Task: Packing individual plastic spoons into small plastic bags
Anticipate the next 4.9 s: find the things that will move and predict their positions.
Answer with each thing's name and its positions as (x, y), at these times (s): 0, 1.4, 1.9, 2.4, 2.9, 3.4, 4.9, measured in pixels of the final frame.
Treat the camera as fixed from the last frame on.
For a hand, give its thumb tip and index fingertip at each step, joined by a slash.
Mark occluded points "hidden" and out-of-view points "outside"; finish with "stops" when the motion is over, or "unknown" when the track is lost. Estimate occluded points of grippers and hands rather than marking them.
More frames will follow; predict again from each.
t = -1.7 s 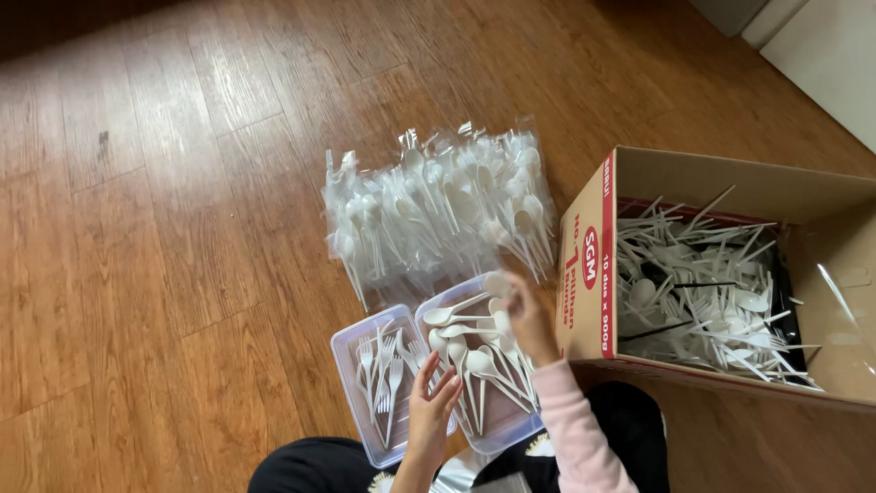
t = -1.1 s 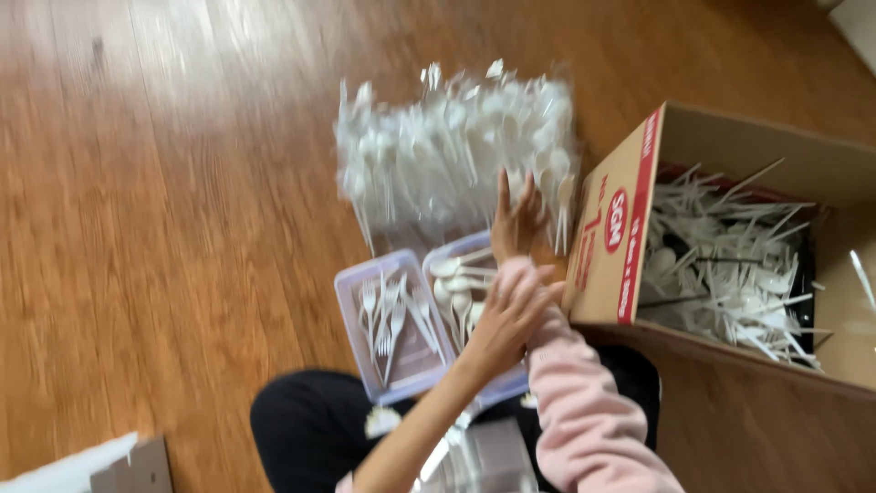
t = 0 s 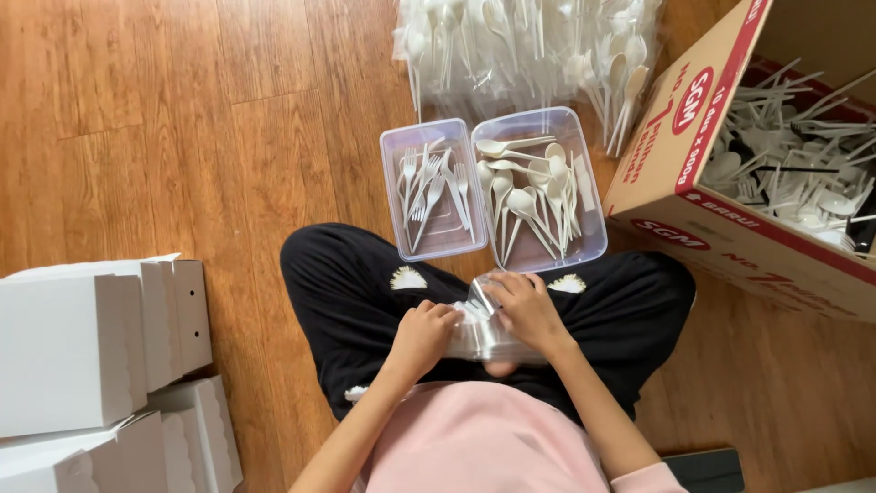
small clear plastic bag: (475, 310) (479, 335) (480, 299) (437, 295) (449, 299) (457, 335) (446, 294)
left hand: (452, 326)/(459, 320) (461, 337)/(449, 326) (422, 314)/(408, 283) (413, 305)/(411, 288) (439, 341)/(439, 333) (433, 373)/(439, 367) (437, 296)/(431, 281)
right hand: (500, 313)/(485, 289) (528, 359)/(524, 360) (540, 309)/(537, 307) (533, 239)/(528, 230) (466, 313)/(460, 257) (470, 313)/(460, 291) (528, 234)/(523, 220)

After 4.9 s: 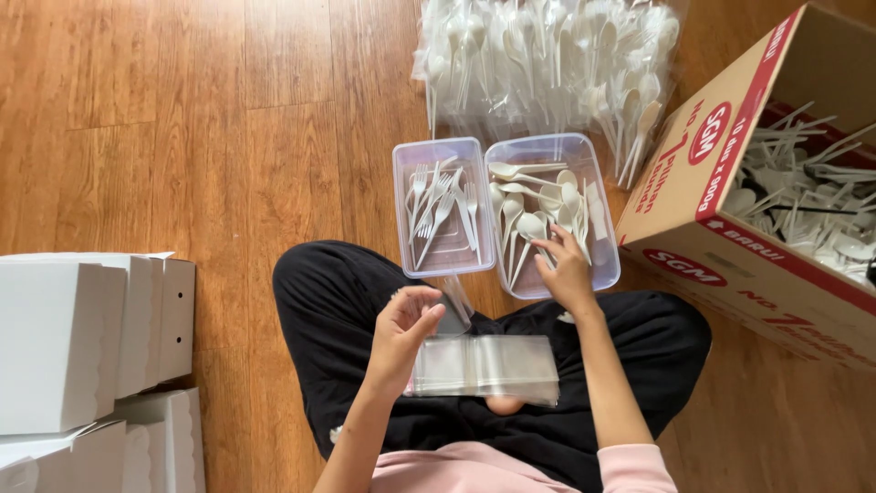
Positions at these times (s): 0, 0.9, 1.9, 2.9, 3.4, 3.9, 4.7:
small clear plastic bag: (452, 308) (473, 310) (472, 319) (484, 352) stops
white plastic spoon: (538, 237) (568, 274) (547, 365) (587, 334) (563, 326) (585, 312) (525, 324)
left hand: (443, 309)/(437, 293) (461, 304)/(460, 301) (474, 329)/(481, 330) (488, 346)/(492, 344) stops
right hand: (538, 256)/(533, 241) (550, 289)/(573, 257) (538, 362)/(520, 349) (582, 333)/(582, 323) (556, 323)/(559, 313) (586, 306)/(590, 294) (510, 338)/(547, 295)

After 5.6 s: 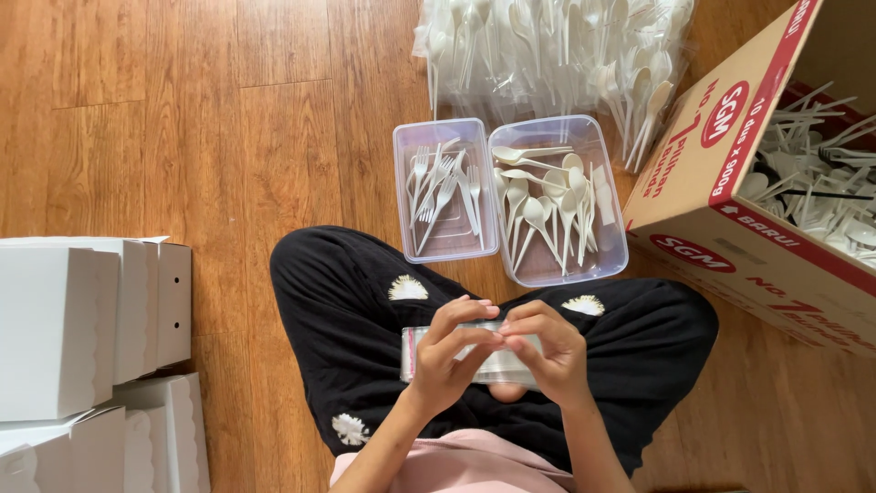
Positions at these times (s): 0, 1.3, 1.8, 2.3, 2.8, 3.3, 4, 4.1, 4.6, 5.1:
small clear plastic bag: (486, 337) (459, 289) (467, 296) (489, 315) (474, 303) (486, 316) (470, 329) stops
white plastic spoon: (490, 330) (456, 289) (467, 296) (492, 316) (477, 304) (487, 316) hidden hidden hidden hidden
white plastic spoon: (539, 223) (534, 226) (587, 230) (580, 287) (615, 241) (510, 205) hidden hidden hidden hidden
left hand: (496, 343)/(501, 338) (431, 298)/(436, 297) (453, 300)/(459, 301) (487, 315)/(492, 311) (468, 304)/(471, 301) (474, 315)/(474, 314) (468, 330)/(468, 328) stops
right hand: (510, 338)/(503, 337) (541, 248)/(536, 250) (555, 246)/(609, 219) (534, 304)/(647, 271) (571, 245)/(679, 238) (501, 218)/(486, 191) (467, 283)/(460, 242) (463, 280)/(459, 242) (481, 250)/(470, 221) (472, 246)/(471, 214)

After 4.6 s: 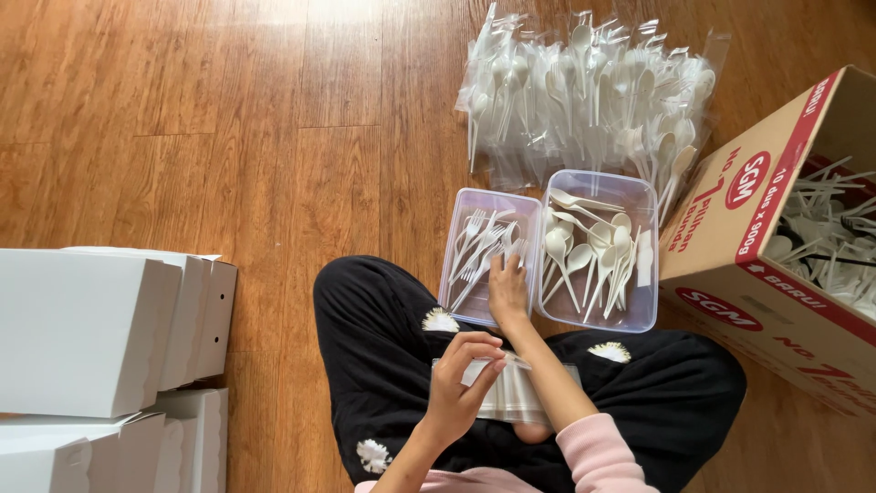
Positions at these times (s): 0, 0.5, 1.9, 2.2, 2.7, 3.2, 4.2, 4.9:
small clear plastic bag: (504, 359) (504, 363) (517, 346) (539, 344) (564, 345) (575, 341) (575, 334) (592, 280)
white plastic fork: (509, 252) (505, 250) (553, 330) (555, 331) (570, 337) (589, 340) hidden (596, 273)
left hand: (501, 359)/(501, 357) (502, 364)/(502, 358) (507, 347)/(508, 342) (526, 343)/(525, 338) (551, 345)/(553, 340) (557, 339)/(559, 336) (576, 322)/(580, 317) (604, 247)/(573, 196)
right hand: (506, 289)/(497, 261) (496, 285)/(497, 255) (540, 357)/(528, 319) (567, 321)/(598, 289) (572, 328)/(556, 319) (604, 332)/(606, 341) (571, 339)/(573, 336) (566, 303)/(571, 281)

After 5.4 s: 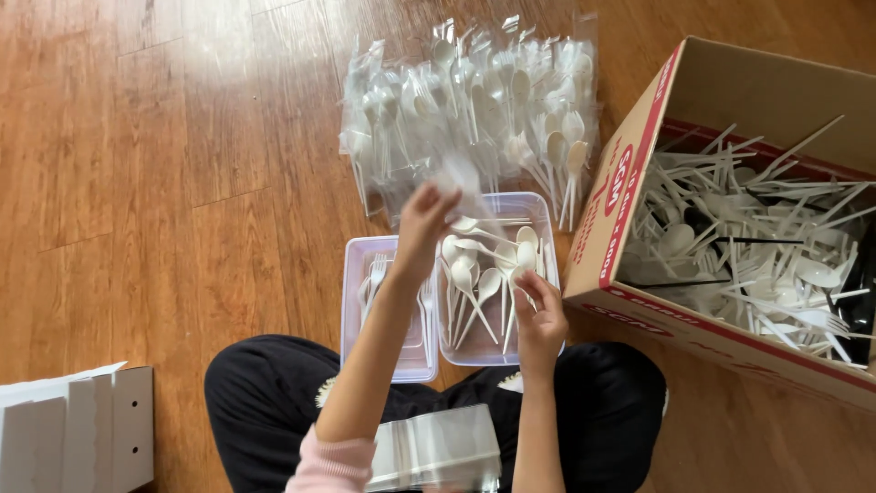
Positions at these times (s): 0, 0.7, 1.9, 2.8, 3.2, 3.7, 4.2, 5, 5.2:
small clear plastic bag: (463, 189) (542, 158) hidden hidden hidden hidden hidden hidden hidden
small clear plastic bag: hidden hidden (406, 421) (293, 404) (214, 435) (352, 408) (376, 406) (418, 403) (411, 413)
left hand: (460, 192)/(452, 185) (504, 178)/(478, 142) (408, 404)/(407, 387) (262, 388)/(279, 400) (201, 445)/(224, 445) (333, 395)/(358, 388) (445, 471)/(445, 464) (409, 419)/(408, 391) (397, 405)/(402, 403)
right hand: (516, 290)/(533, 270) (523, 286)/(525, 277) (487, 312)/(480, 299) (385, 449)/(382, 409) (352, 476)/(349, 440) (420, 404)/(416, 396) (468, 427)/(465, 394) (449, 400)/(446, 346) (468, 322)/(476, 294)

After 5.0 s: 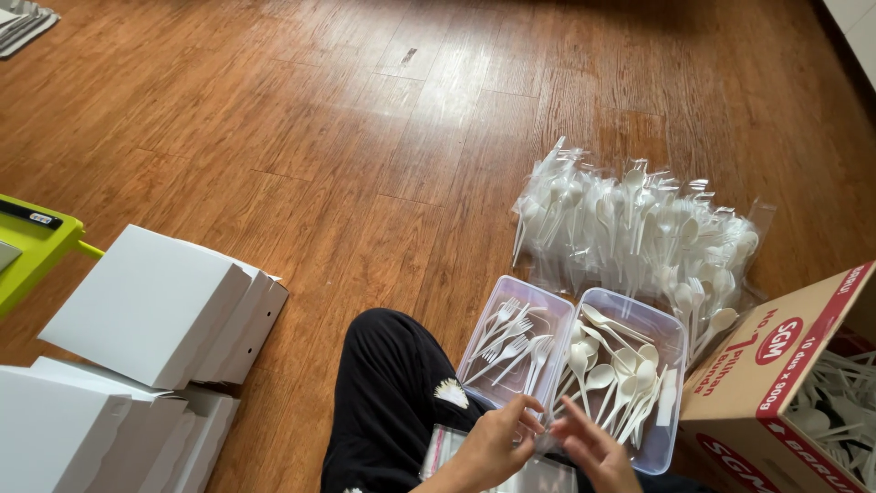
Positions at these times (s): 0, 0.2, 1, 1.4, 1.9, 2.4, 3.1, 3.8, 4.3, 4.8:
small clear plastic bag: (545, 429) (546, 431) (559, 447) (550, 439) (533, 439) (532, 442) (535, 453) (538, 452) (541, 460) (546, 461)
white plastic spoon: (580, 371) (580, 371) (597, 370) (651, 423) (581, 437) (560, 418) (558, 436) (548, 446) (553, 451) (557, 444)
left hand: (530, 439)/(540, 414) (534, 419)/(543, 418) (551, 454)/(556, 447) (546, 446)/(535, 430) (546, 451)/(533, 427) (548, 448)/(541, 429) (535, 451)/(551, 429) (526, 453)/(552, 430) (545, 454)/(552, 436) (547, 443)/(564, 438)
right hand: (567, 442)/(566, 399) (578, 392)/(590, 372) (592, 396)/(610, 366) (627, 426)/(628, 411) (554, 437)/(563, 427) (534, 435)/(551, 436) (545, 445)/(548, 445) (567, 437)/(570, 431) (566, 445)/(572, 434) (575, 452)/(575, 442)

